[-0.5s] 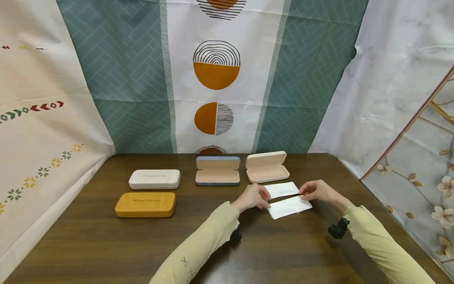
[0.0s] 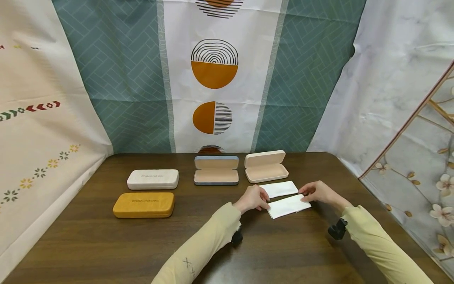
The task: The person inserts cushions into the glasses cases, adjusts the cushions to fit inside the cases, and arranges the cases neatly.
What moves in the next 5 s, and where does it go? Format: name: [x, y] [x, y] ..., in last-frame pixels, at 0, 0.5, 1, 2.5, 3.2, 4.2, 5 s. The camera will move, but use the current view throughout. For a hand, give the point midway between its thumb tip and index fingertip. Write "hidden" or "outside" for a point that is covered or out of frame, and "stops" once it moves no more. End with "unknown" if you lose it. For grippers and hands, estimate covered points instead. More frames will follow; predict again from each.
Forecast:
white folded cushion cloth: [289, 206] [290, 205] [289, 202] [225, 173] [217, 173] stops
left hand: [268, 206] [268, 208] [266, 199] [206, 170] [198, 170] stops
right hand: [299, 197] [301, 199] [299, 195] [242, 172] [233, 172] stops

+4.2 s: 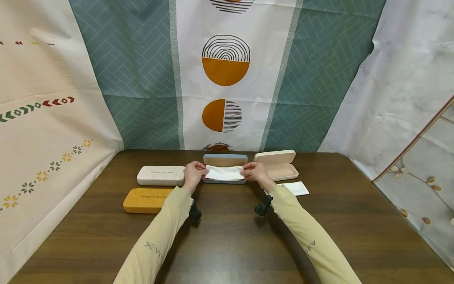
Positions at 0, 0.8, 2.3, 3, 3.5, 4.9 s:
left hand: [205, 169] [205, 170] [205, 156] [203, 158] [205, 158] [205, 163]
right hand: [239, 171] [239, 172] [243, 160] [241, 161] [240, 160] [242, 164]

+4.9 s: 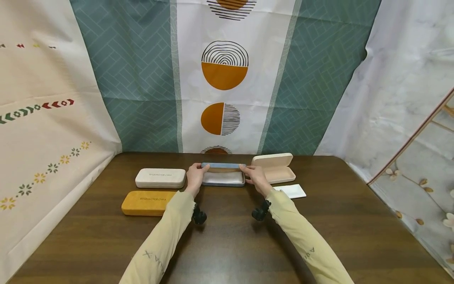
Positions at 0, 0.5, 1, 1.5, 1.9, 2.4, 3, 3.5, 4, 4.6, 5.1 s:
left hand: [204, 165] [203, 166] [203, 167] [203, 168] [203, 168] [202, 171] [202, 175] [202, 178] [201, 178] [218, 164] [256, 180]
right hand: [240, 167] [241, 168] [240, 168] [240, 169] [240, 170] [239, 172] [239, 174] [239, 177] [240, 177] [257, 165] [286, 172]

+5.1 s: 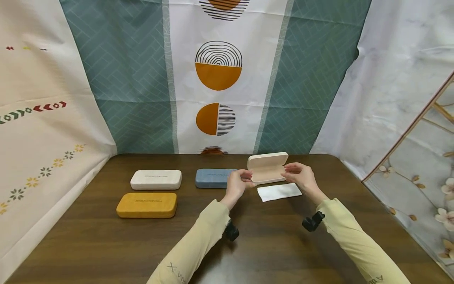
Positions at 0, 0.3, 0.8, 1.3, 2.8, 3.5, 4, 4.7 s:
white folded cushion cloth: [279, 192] [279, 192] [279, 191] [280, 190] [277, 178] [270, 170] stops
left hand: [252, 180] [259, 188] [258, 191] [259, 192] [257, 177] [260, 176] [258, 174] [255, 175]
right hand: [282, 171] [290, 179] [296, 186] [294, 188] [292, 178] [285, 171] stops

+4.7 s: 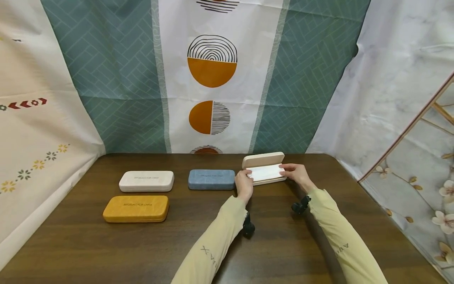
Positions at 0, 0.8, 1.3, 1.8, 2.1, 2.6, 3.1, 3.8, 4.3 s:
cream glasses case: [264, 164] [269, 168] [269, 169] [269, 169] [269, 169] [271, 171] [271, 170] [271, 173] [273, 175]
white folded cushion cloth: [266, 173] [270, 178] [270, 177] [270, 178] [270, 179] [271, 179] [272, 179] stops
left hand: [250, 175] [253, 179] [253, 181] [254, 182] [253, 181] [249, 167] [252, 163] [251, 164] [253, 167]
right hand: [279, 170] [283, 175] [282, 176] [282, 174] [283, 175] [290, 162] [289, 159] [285, 161] [288, 165]

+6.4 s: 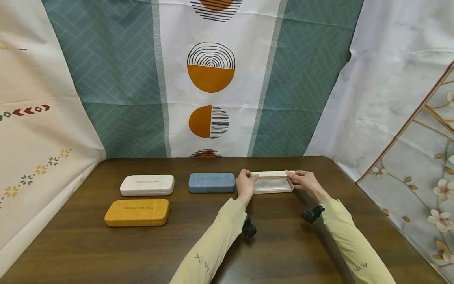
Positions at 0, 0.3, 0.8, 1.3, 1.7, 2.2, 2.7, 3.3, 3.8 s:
cream glasses case: [272, 181] [272, 181] [272, 181] [272, 181] [272, 181] [272, 182] [275, 186] [276, 195] [266, 202]
left hand: [253, 174] [253, 174] [254, 175] [254, 177] [253, 178] [253, 181] [256, 187] [254, 197] [241, 204]
right hand: [287, 174] [288, 173] [287, 175] [287, 177] [287, 178] [287, 182] [292, 187] [296, 195] [287, 201]

